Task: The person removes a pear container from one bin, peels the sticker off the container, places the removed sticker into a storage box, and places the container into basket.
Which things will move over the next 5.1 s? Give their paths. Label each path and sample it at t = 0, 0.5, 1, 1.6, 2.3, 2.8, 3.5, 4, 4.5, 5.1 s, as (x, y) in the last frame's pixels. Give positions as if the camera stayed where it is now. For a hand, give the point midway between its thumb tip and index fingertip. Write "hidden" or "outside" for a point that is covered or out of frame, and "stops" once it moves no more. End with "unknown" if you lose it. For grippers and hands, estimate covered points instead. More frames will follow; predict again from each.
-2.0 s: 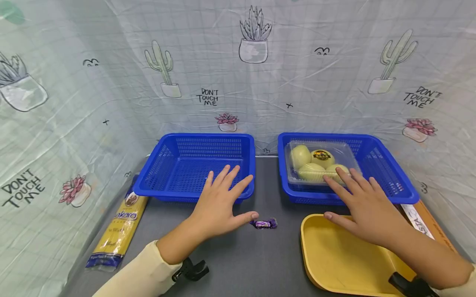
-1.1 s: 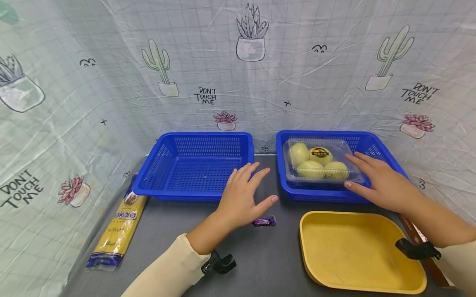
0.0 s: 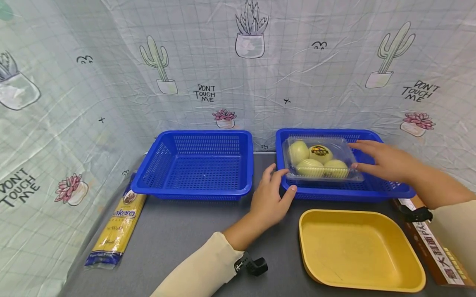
clear plastic container of pears: (321, 159) (321, 159) (321, 159) (321, 159) (321, 159) (320, 159) (322, 154) (324, 154) (326, 147) (335, 148)
black and yellow fruit sticker: (320, 150) (320, 150) (320, 150) (320, 150) (320, 150) (320, 150) (318, 146) (318, 145) (321, 138) (330, 137)
left hand: (290, 178) (292, 175) (291, 175) (291, 175) (291, 175) (290, 175) (291, 174) (291, 174) (290, 172) (282, 151)
right hand: (350, 157) (354, 149) (354, 148) (342, 146) (339, 146) (341, 143) (343, 137) (343, 133) (348, 127) (361, 128)

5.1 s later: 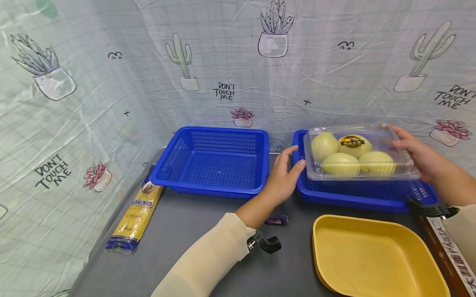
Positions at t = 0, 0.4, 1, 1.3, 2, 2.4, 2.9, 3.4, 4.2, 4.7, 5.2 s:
clear plastic container of pears: (358, 153) (359, 159) (341, 175) (327, 183) (282, 196) (263, 201) (241, 208) (216, 223) (206, 237) (202, 238) (200, 239)
black and yellow fruit sticker: (353, 141) (352, 146) (336, 161) (321, 169) (279, 182) (262, 188) (240, 194) (216, 208) (207, 225) (202, 228) (202, 229)
left hand: (300, 153) (298, 145) (290, 139) (279, 145) (238, 155) (222, 162) (198, 169) (170, 181) (168, 203) (171, 208) (184, 217)
right hand: (387, 133) (389, 138) (377, 155) (362, 164) (320, 174) (301, 179) (280, 185) (254, 197) (241, 217) (237, 220) (235, 219)

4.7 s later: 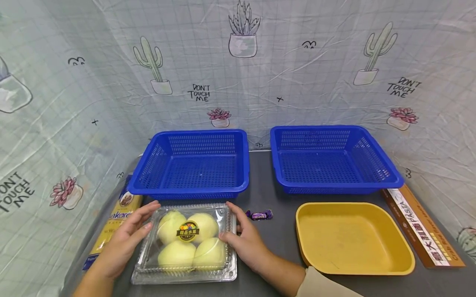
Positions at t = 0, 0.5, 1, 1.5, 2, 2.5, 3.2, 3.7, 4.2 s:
black and yellow fruit sticker: (187, 231) (187, 232) (187, 232) (187, 232) (187, 232) (185, 234) (185, 237) (199, 248) (230, 232)
left hand: (152, 215) (167, 223) (168, 224) stops
right hand: (221, 219) (219, 218) (217, 214) (201, 227) (192, 234) (190, 236) (190, 235) (196, 236) (230, 219)

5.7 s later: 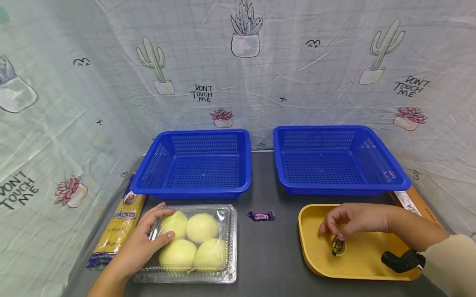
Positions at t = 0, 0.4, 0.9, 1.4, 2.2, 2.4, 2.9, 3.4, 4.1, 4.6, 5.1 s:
clear plastic container of pears: (190, 242) (190, 242) (190, 242) (190, 242) (190, 242) (190, 242) (190, 242) (190, 242) (189, 243) (193, 245) (200, 246)
black and yellow fruit sticker: (338, 246) (335, 249) (327, 251) stops
right hand: (339, 236) (338, 242) (332, 243) (325, 230) (264, 206) (252, 211) (234, 216) (225, 218) (221, 221) (223, 221) (231, 220)

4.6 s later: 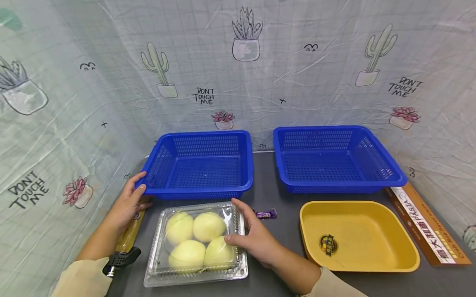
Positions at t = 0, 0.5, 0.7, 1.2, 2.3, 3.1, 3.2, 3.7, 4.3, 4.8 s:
clear plastic container of pears: (198, 243) (204, 243) (205, 246) (203, 229) (200, 151) (198, 151) (197, 152) (195, 156) (190, 158) (189, 159)
right hand: (227, 218) (234, 218) (236, 217) (240, 198) (232, 128) (222, 133) (221, 134) (217, 137) (215, 141) (214, 144)

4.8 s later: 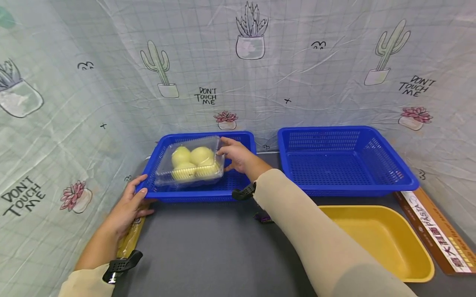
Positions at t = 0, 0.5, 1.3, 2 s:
left hand: (143, 181) (143, 181) (143, 181) (154, 180)
right hand: (217, 145) (221, 150) (223, 145) (247, 153)

